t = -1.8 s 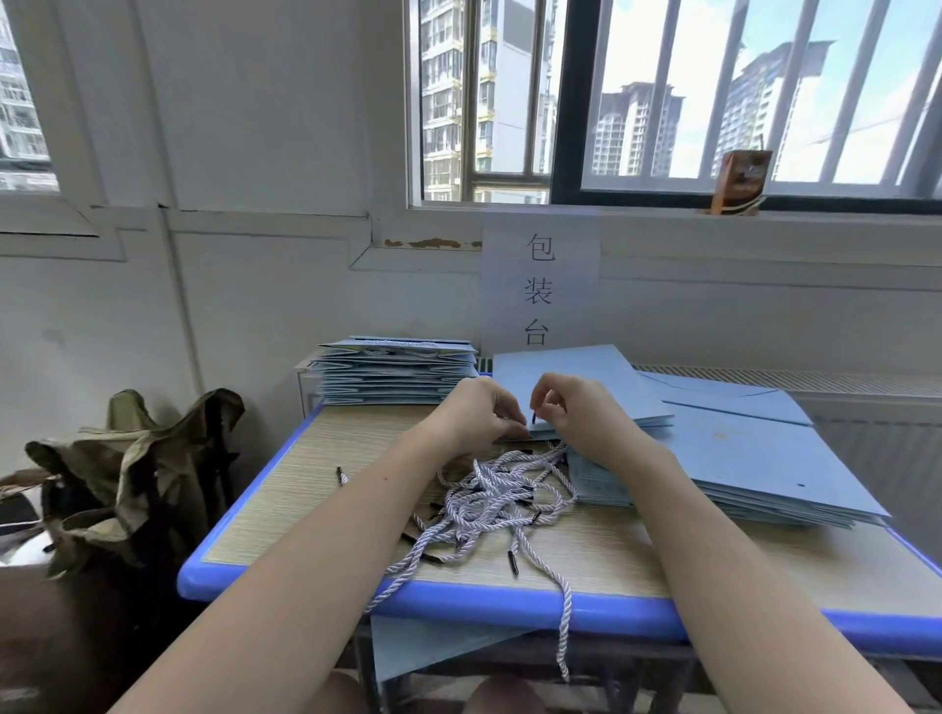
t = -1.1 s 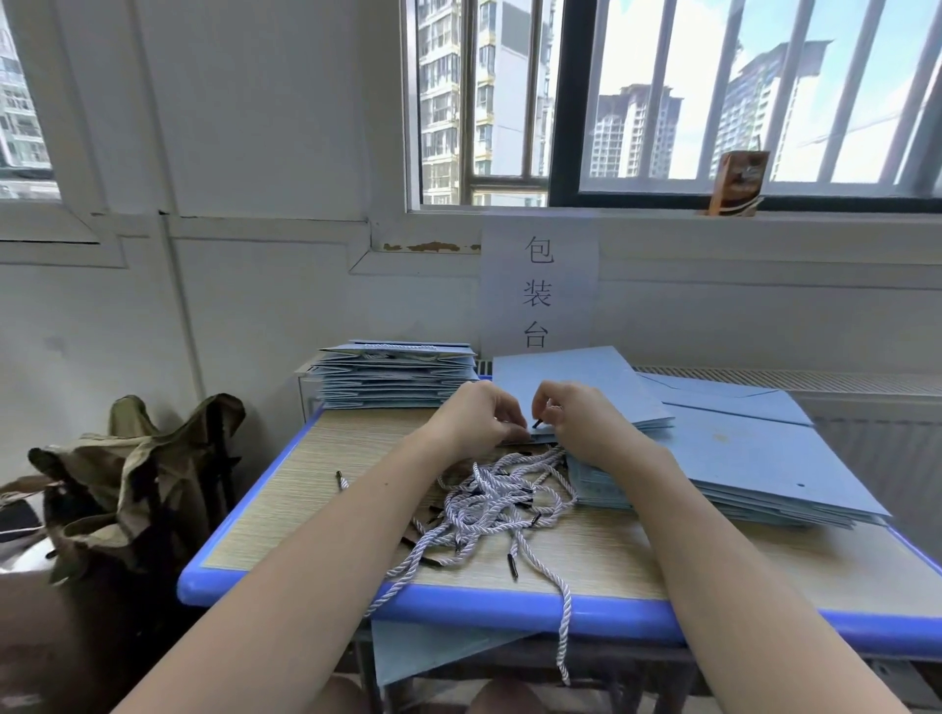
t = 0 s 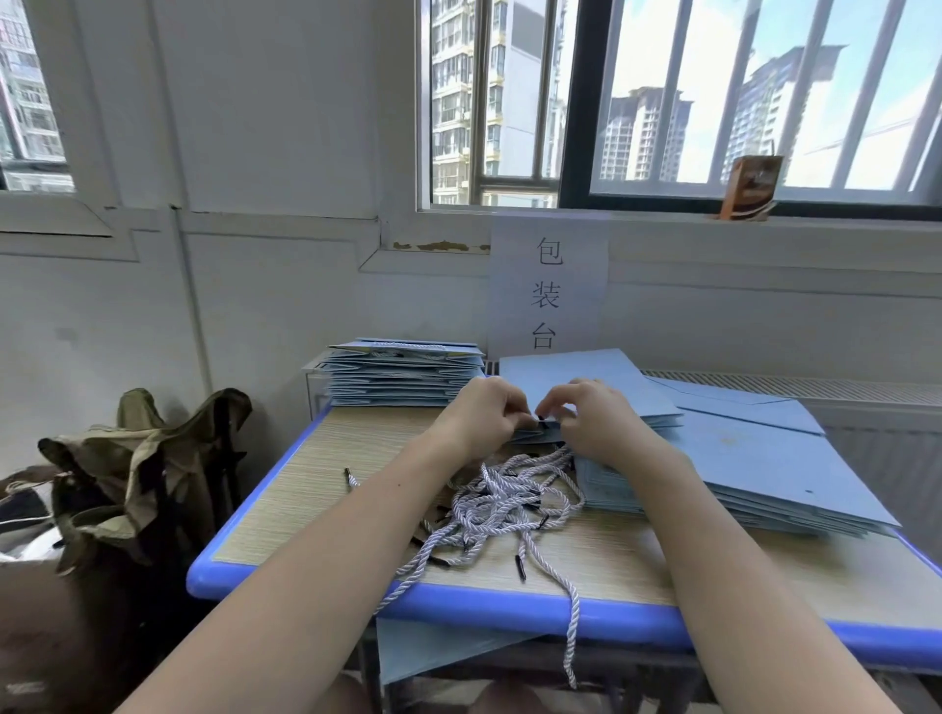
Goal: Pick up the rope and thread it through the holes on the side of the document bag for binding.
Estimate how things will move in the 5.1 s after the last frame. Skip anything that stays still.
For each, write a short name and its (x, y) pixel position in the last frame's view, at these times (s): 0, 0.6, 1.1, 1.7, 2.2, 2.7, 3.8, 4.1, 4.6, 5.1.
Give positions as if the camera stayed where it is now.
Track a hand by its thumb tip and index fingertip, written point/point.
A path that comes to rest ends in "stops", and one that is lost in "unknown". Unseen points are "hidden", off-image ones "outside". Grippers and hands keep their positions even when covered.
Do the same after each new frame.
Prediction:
light blue paper bag: (589, 378) (588, 379) (586, 382) (583, 380) (584, 381) (589, 386) (562, 391) (553, 389) (568, 386) (564, 391)
white twisted rope: (542, 423) (532, 407) (533, 396) (524, 386) (518, 386) (531, 408) (567, 369) (562, 373) (555, 403) (567, 393)
left hand: (526, 417)/(527, 421) (516, 394)/(520, 406) (525, 389)/(523, 393) (525, 392)/(516, 389) (516, 381)/(507, 389) (513, 400)/(511, 403) (518, 421)/(516, 427) (492, 406)/(495, 409) (528, 425)/(534, 415) (554, 438)/(540, 421)
right hand: (558, 414)/(534, 417) (569, 412)/(532, 396) (575, 406)/(537, 381) (565, 391)/(536, 373) (554, 386)/(533, 376) (549, 406)/(544, 402) (582, 369)/(570, 348) (589, 375)/(575, 356) (551, 451)/(574, 447) (593, 386)/(589, 396)

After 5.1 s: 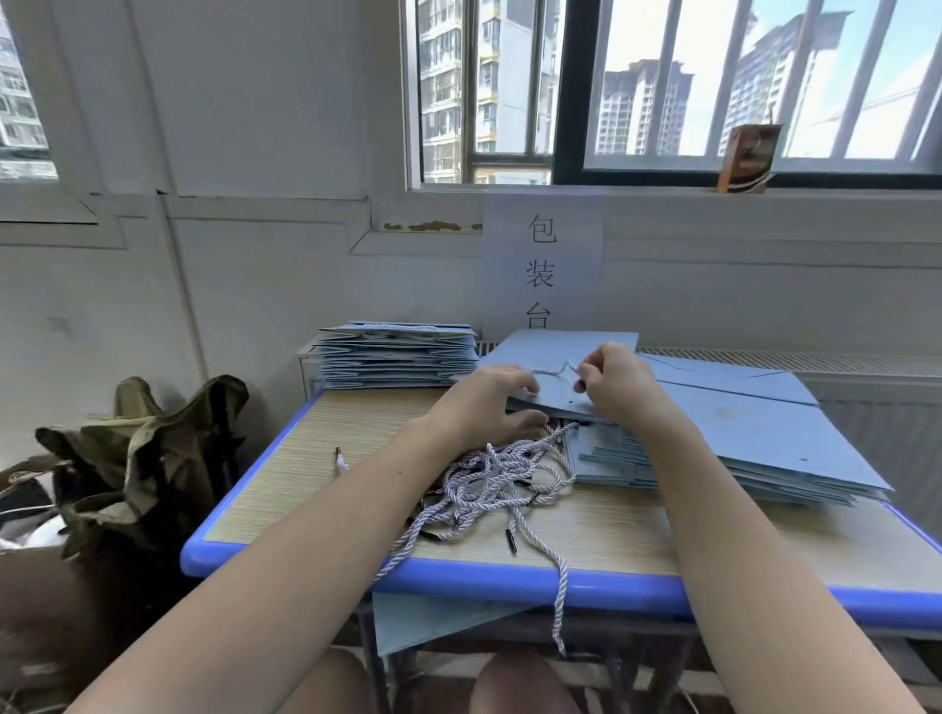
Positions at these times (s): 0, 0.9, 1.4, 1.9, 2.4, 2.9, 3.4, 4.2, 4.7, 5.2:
white twisted rope: (559, 371) (555, 381) (559, 384) (559, 380) (563, 381) (567, 382) (560, 377) (540, 400) stops
left hand: (547, 416)/(533, 399) (549, 387)/(532, 392) (551, 366)/(530, 371) (550, 380)/(538, 383) (560, 395)/(550, 386) (559, 404)/(571, 396) (541, 387)/(545, 391) (496, 386)/(488, 386) (526, 398)/(492, 399) (515, 399)/(515, 396)
right hand: (586, 363)/(582, 373) (568, 394)/(565, 383) (564, 374)/(566, 394) (576, 380)/(561, 382) (567, 380)/(563, 381) (566, 382)/(565, 384) (556, 378)/(561, 381) (584, 370)/(584, 374) (574, 375)/(575, 378) (572, 378)/(573, 382)

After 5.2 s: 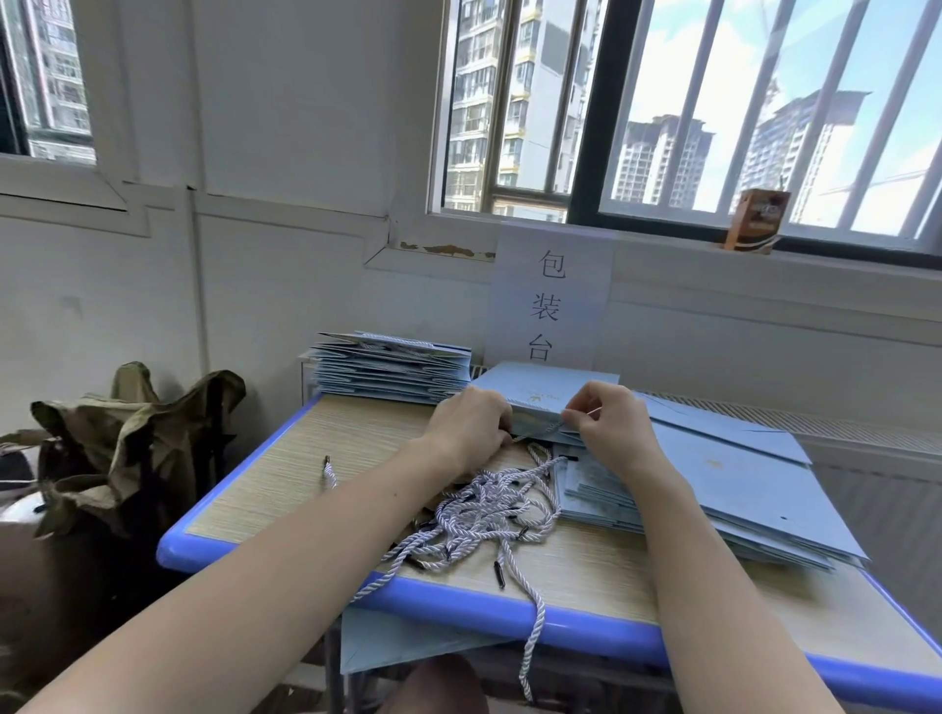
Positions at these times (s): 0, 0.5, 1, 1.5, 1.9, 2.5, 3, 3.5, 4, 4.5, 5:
white twisted rope: (539, 433) (533, 429) (541, 439) (541, 428) (539, 427) (538, 428) (541, 429) (542, 430) (545, 433) (540, 421) (530, 406)
left hand: (508, 426)/(508, 424) (502, 429)/(504, 428) (519, 441)/(526, 439) (512, 420)/(511, 422) (508, 420)/(517, 420) (495, 435)/(515, 427) (507, 427)/(523, 429) (526, 428)/(524, 431) (538, 453)/(527, 449) (523, 411)/(516, 385) (486, 400)/(508, 391)
right hand: (566, 412)/(566, 416) (568, 412)/(569, 416) (582, 407)/(583, 414) (569, 410)/(572, 415) (565, 413)/(567, 417) (564, 411)/(568, 417) (563, 415)/(567, 419) (563, 414)/(566, 418) (563, 414)/(567, 417) (566, 403)/(570, 409) (612, 355)/(618, 370)

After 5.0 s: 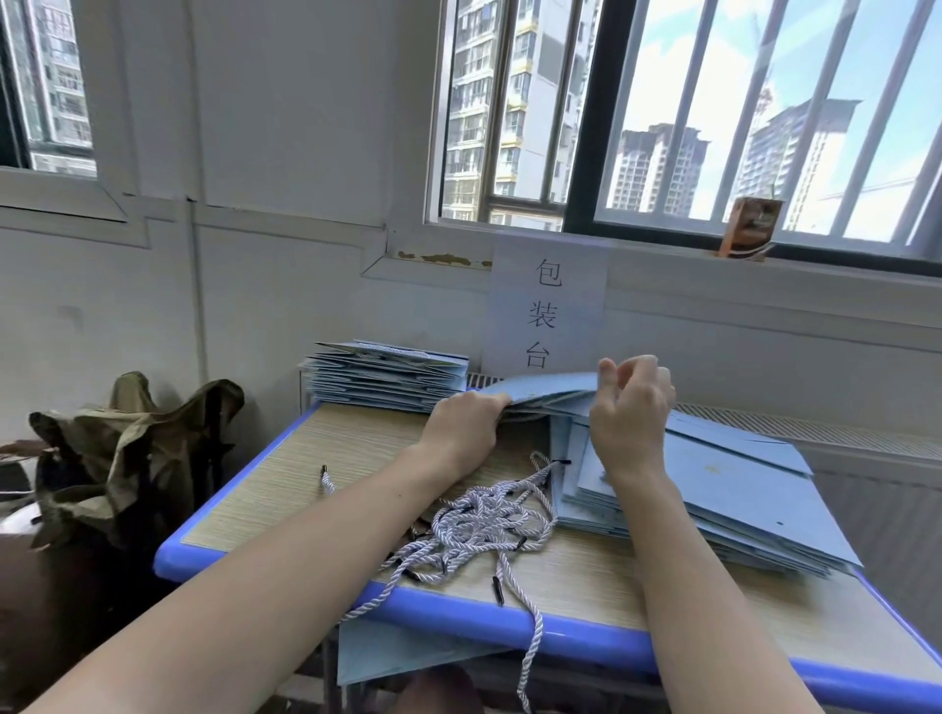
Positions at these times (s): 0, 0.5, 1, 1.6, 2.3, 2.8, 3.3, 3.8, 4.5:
light blue paper bag: (548, 390) (571, 349) (501, 347) (533, 358) (536, 391) (529, 393) (530, 390) (538, 366) (424, 296)
left hand: (482, 408)/(505, 399) (536, 398)/(536, 389) (466, 359)/(470, 371) (470, 361)/(486, 358) (511, 367)/(505, 400) (508, 374)/(489, 398) (501, 359)/(504, 402) (506, 380)/(512, 375) (431, 330)/(426, 337)
right hand: (607, 363)/(613, 378) (547, 401)/(551, 405) (531, 418)/(542, 409) (542, 440)/(558, 386) (566, 434)/(551, 390) (556, 439)/(536, 398) (585, 434)/(547, 397) (565, 433)/(559, 382) (541, 422)/(545, 380)

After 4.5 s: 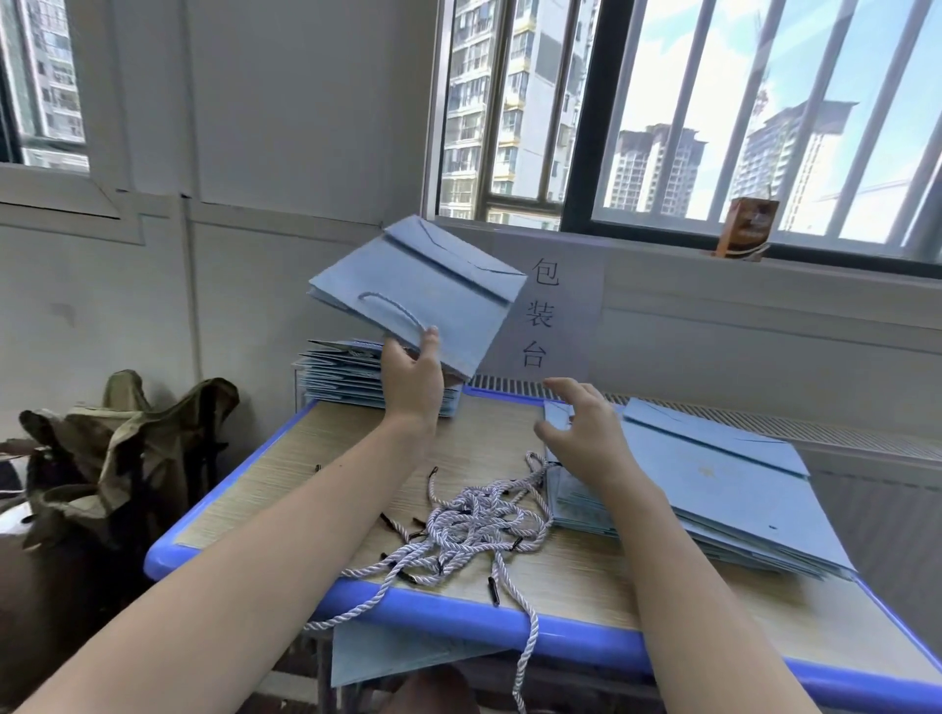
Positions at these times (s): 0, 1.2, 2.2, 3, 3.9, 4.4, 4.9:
light blue paper bag: (421, 294) (395, 348) stops
light blue paper bag: (706, 473) (677, 450) (584, 434) (580, 421) (567, 424) stops
white twisted rope: hidden hidden hidden (496, 483) (539, 432) (558, 427) (533, 432)
left hand: (428, 329)/(422, 336) (498, 379)/(486, 401) (538, 452)/(532, 428) (500, 432)/(496, 413) (536, 413)/(530, 423) (528, 466)/(532, 437) (529, 458)/(536, 447)
right hand: (538, 421)/(542, 380) (591, 392)/(589, 392) (573, 429)/(552, 427) (488, 483)/(495, 458) (591, 389)/(577, 380) (584, 375)/(577, 401) (538, 394)/(541, 430)

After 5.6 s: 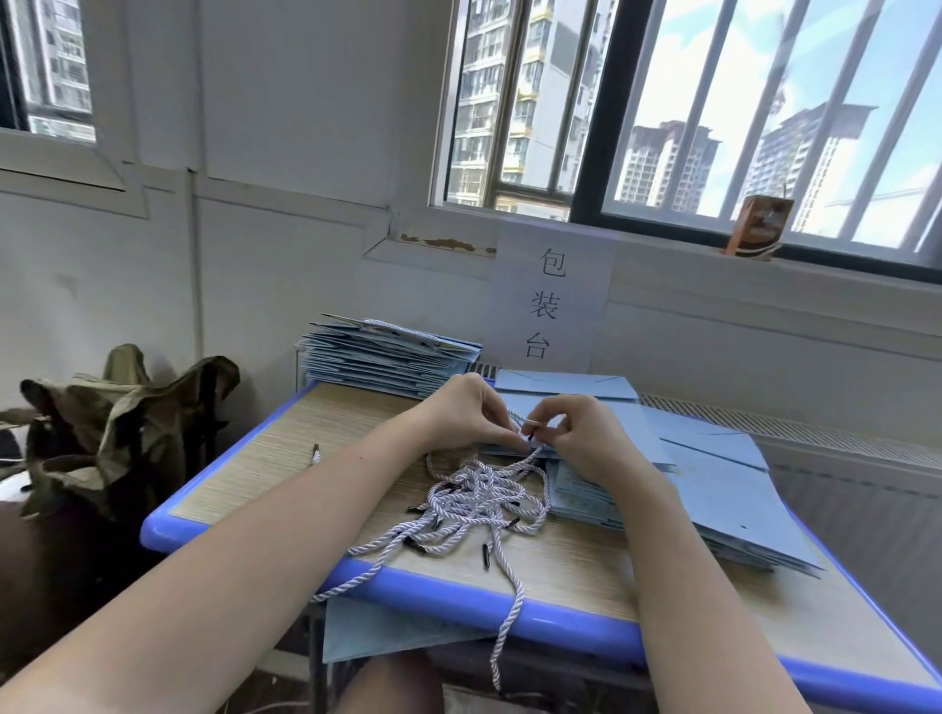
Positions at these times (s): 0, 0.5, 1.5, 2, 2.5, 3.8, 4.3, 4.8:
white twisted rope: (530, 445) (532, 442) (535, 445) (536, 443) (538, 447) (538, 454) (537, 447) (520, 403)
left hand: (527, 445)/(516, 438) (528, 446)/(514, 440) (535, 432)/(509, 441) (530, 414)/(512, 427) (516, 409)/(509, 424) (529, 398)/(526, 391) (516, 392)/(514, 395) (502, 372)/(504, 382)
right hand: (538, 429)/(527, 434) (545, 439)/(528, 442) (527, 416)/(530, 433) (535, 417)/(530, 431) (530, 423)/(528, 431) (542, 401)/(531, 401) (529, 402)/(526, 402) (530, 412)/(536, 406)

